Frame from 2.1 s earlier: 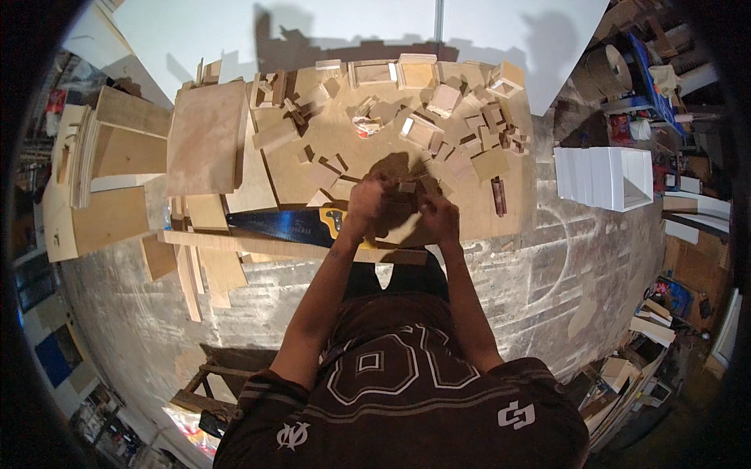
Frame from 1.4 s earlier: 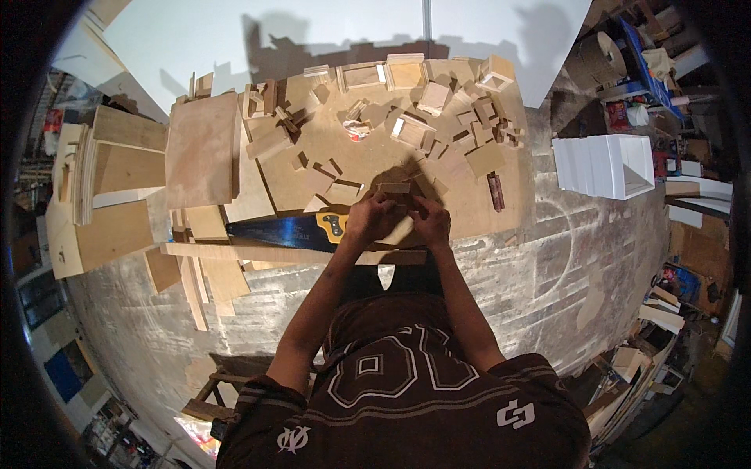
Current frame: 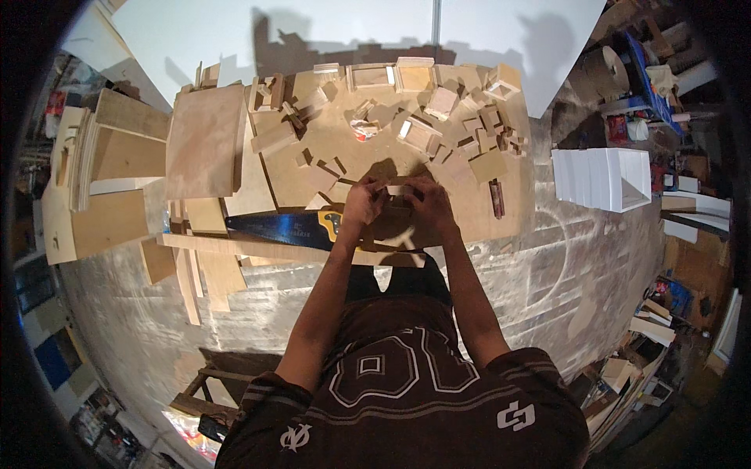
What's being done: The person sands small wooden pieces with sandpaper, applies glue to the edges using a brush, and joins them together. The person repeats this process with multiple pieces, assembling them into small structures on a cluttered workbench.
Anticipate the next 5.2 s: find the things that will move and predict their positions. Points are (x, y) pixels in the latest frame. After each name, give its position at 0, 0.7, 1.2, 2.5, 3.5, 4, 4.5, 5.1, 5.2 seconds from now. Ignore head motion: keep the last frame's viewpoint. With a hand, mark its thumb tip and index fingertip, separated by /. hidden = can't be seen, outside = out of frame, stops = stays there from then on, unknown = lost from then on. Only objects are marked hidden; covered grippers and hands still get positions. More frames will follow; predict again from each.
small rectangular plywood strip: (397, 190) (400, 189) (400, 190) (399, 198) (394, 191) (394, 191) (434, 200) (417, 203) (398, 219)
left hand: (383, 195)/(389, 180) (383, 194)/(387, 181) (384, 197)/(386, 186) (384, 195)/(385, 187) (386, 192)/(382, 185) (385, 191)/(381, 186) (384, 187)/(380, 180) (403, 201)/(403, 197) (400, 215)/(408, 214)
right hand: (408, 196)/(407, 180) (412, 200)/(408, 180) (409, 200)/(408, 180) (415, 189)/(420, 178) (405, 192)/(402, 186) (405, 191)/(401, 186) (428, 202)/(439, 194) (418, 214)/(427, 203) (406, 223)/(413, 214)

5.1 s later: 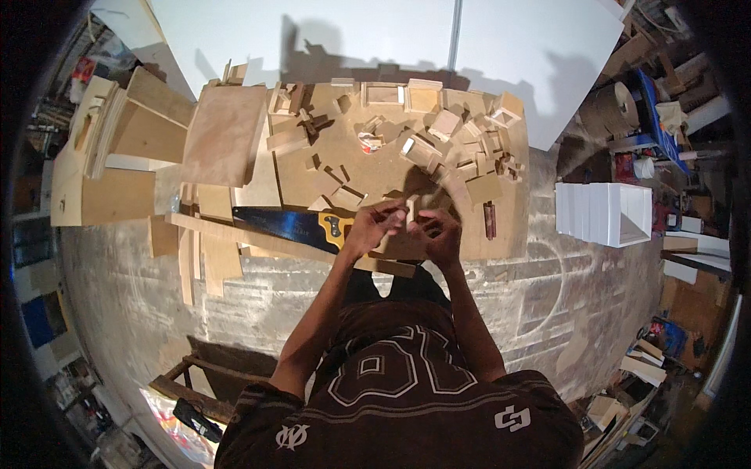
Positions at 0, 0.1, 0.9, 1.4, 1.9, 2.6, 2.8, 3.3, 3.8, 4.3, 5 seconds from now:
small rectangular plywood strip: (411, 215) (390, 226) (391, 265) (455, 257) (497, 284) (504, 285) (493, 282) (496, 282) (486, 263) (476, 273) (483, 285)
folded reddish-brown sandpaper: (489, 220) (489, 220) (497, 213) (516, 245) (512, 214) (527, 262) (538, 242) (538, 250) (545, 241) (526, 262) (513, 271)
left hand: (397, 210)/(398, 207) (392, 222)/(400, 223) (410, 284)/(399, 251) (446, 252)/(452, 229) (489, 285)/(495, 286) (498, 285)/(502, 294) (484, 268)/(500, 281) (490, 264)/(501, 280) (491, 260)/(489, 248) (489, 273)/(482, 265) (480, 269)/(491, 275)
right hand: (410, 225)/(420, 215) (398, 231)/(406, 224) (490, 219)/(498, 215) (507, 256)/(508, 255) (524, 237)/(515, 230) (531, 266)/(523, 259) (538, 260)/(532, 248) (531, 275)/(521, 272) (539, 257)/(537, 243) (521, 276)/(523, 266) (519, 275)/(509, 273)

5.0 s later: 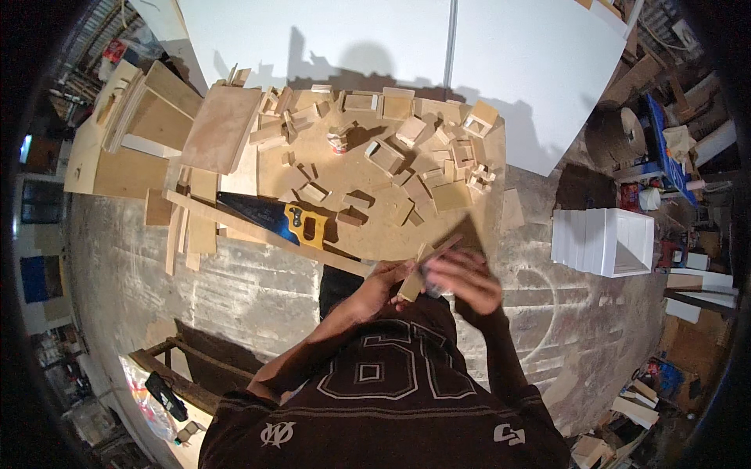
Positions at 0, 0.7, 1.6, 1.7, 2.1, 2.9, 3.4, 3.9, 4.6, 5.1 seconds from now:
small rectangular plywood strip: (413, 281) (389, 269) (302, 256) (301, 252) (297, 254) (284, 231) (293, 221) (292, 224) (289, 224) (271, 211)
folded reddish-brown sandpaper: (437, 265) (401, 265) (377, 237) (363, 235) (333, 233) (295, 221) (302, 209) (302, 212) (296, 225) (282, 196)
left hand: (409, 263)/(425, 273) (381, 261)/(400, 272) (292, 250)/(321, 247) (290, 247)/(320, 242) (287, 250)/(315, 243) (275, 229)/(299, 222) (281, 216)/(306, 212) (280, 216)/(302, 214) (277, 218)/(299, 218) (259, 207)/(284, 207)
right hand: (451, 275)/(436, 269) (421, 280)/(403, 270) (378, 252)/(365, 240) (369, 252)/(355, 239) (338, 249)/(328, 237) (308, 244)/(286, 232) (316, 231)/(291, 218) (315, 236)/(291, 222) (306, 247)/(287, 238) (297, 221)/(272, 211)

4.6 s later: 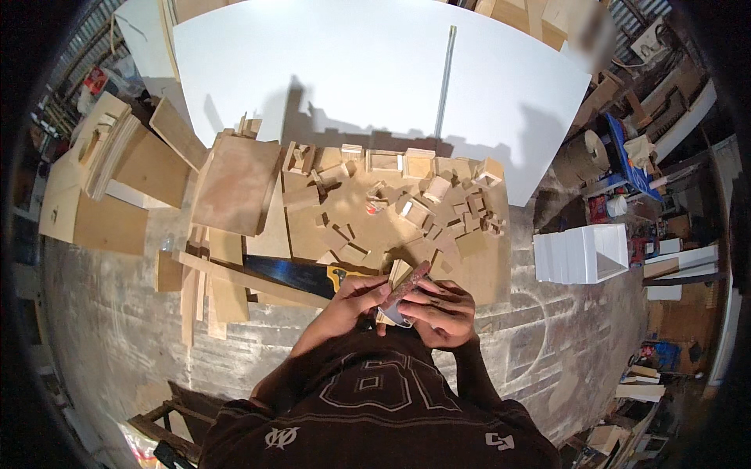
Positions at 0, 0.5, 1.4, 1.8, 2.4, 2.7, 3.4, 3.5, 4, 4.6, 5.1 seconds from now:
small rectangular plywood strip: (393, 292) (379, 282) (385, 311) (396, 309) (396, 321) (406, 349) (380, 305) (381, 305) (390, 283) (397, 286) (404, 270)
folded reddish-brown sandpaper: (406, 292) (384, 265) (395, 289) (403, 303) (404, 312) (497, 296) (410, 280) (395, 292) (416, 258) (450, 238) (422, 282)
left hand: (385, 288)/(398, 285) (369, 280)/(386, 277) (380, 309)/(397, 305) (392, 313)/(406, 314) (390, 330)/(402, 335) (402, 342)/(416, 342) (378, 302)/(391, 310) (376, 299)/(387, 308) (382, 302)/(391, 280) (386, 275)/(404, 286) (395, 270)/(410, 282)
right hand: (414, 309)/(405, 305) (408, 289)/(393, 283) (412, 306)/(400, 299) (410, 329)/(404, 315) (414, 336)/(413, 327) (477, 307)/(494, 312) (420, 306)/(406, 298) (421, 305)/(402, 298) (428, 280)/(410, 264) (440, 282)/(424, 266) (433, 308)/(417, 295)

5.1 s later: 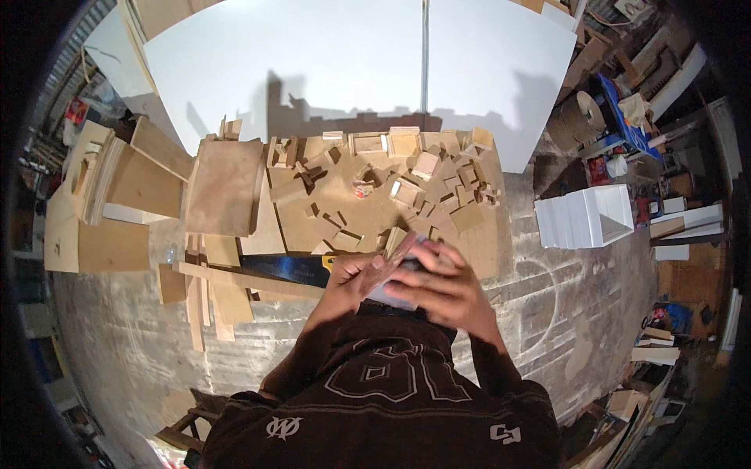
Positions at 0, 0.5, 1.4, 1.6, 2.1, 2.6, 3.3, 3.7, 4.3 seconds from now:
small rectangular plywood strip: (388, 256) (362, 258) (360, 295) (349, 301) (336, 276) (315, 245) (315, 248) (351, 266) (388, 282)
folded reddish-brown sandpaper: (394, 271) (456, 217) (461, 237) (461, 239) (460, 246) stops
flat wooden glue spreader: (364, 184) (364, 184) (364, 184) (364, 184) (363, 185) (365, 187) (361, 190) (384, 237) (424, 249)
left hand: (378, 256)/(397, 267) (348, 257)/(365, 255) (347, 295)/(355, 270) (338, 300)/(348, 278) (332, 277)/(347, 267) (312, 247)/(328, 239) (314, 253)/(329, 244) (352, 269)/(370, 263) (401, 302)/(402, 264)
right hand: (422, 292)/(402, 281) (463, 240)/(454, 224) (453, 246)/(458, 239) (439, 227)/(446, 224) (369, 185)/(374, 184) (370, 179)/(379, 183) (390, 179)/(389, 185) (433, 223)/(425, 214) (448, 213)/(451, 207)

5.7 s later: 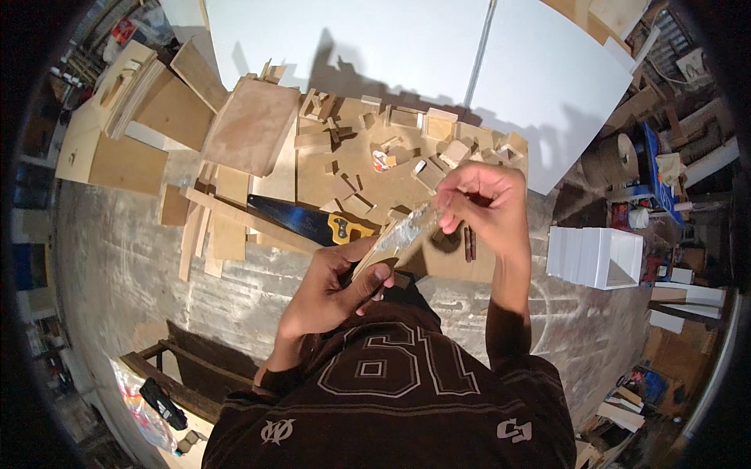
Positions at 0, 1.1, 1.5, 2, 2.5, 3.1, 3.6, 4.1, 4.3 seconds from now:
small rectangular plywood strip: (385, 252) (366, 250) (368, 252) (370, 249) (374, 252) (365, 236) (318, 222) (306, 223) (327, 206)
flat wooden glue spreader: (412, 225) (409, 229) (415, 245) (422, 239) (422, 234) (421, 229) (437, 170) (386, 166) (387, 168)
left hand: (388, 268)/(395, 269) (375, 262)/(385, 257) (375, 262)/(387, 261) (378, 265)/(387, 250) (381, 267)/(389, 252) (374, 249)/(386, 239) (324, 224)/(336, 223) (308, 225)/(319, 230) (335, 208)/(336, 207)
right hand: (445, 193)/(446, 189) (450, 226)/(453, 222) (458, 241)/(463, 234) (470, 240)/(463, 236) (471, 231)/(462, 241) (458, 222)/(452, 231) (463, 176)/(456, 182) (393, 163)/(400, 170) (392, 164)/(398, 173)

